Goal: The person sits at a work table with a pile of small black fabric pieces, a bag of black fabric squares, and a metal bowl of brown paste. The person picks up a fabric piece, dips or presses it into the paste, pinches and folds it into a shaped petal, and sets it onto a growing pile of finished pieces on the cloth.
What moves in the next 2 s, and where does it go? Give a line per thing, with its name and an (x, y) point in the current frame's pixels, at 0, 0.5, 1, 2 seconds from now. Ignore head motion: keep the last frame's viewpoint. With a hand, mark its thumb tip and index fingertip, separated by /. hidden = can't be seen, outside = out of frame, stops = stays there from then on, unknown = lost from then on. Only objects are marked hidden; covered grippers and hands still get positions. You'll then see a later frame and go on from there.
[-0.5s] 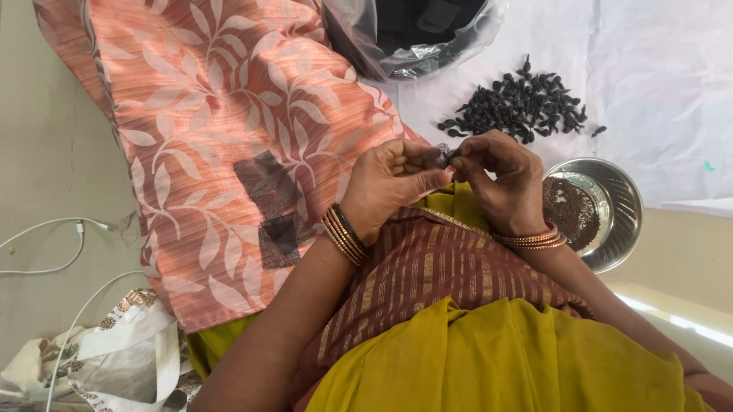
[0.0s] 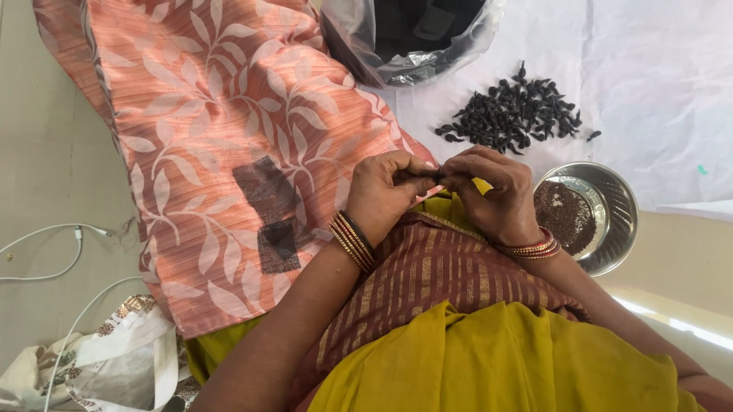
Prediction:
small black fabric piece: (440, 174) (431, 197) (427, 197) (428, 167)
left hand: (432, 181)/(432, 173) (428, 204)/(424, 164) (424, 206)/(415, 163) (417, 164)/(437, 179)
right hand: (450, 176)/(445, 166) (440, 200)/(428, 173) (437, 202)/(427, 193) (442, 181)/(440, 172)

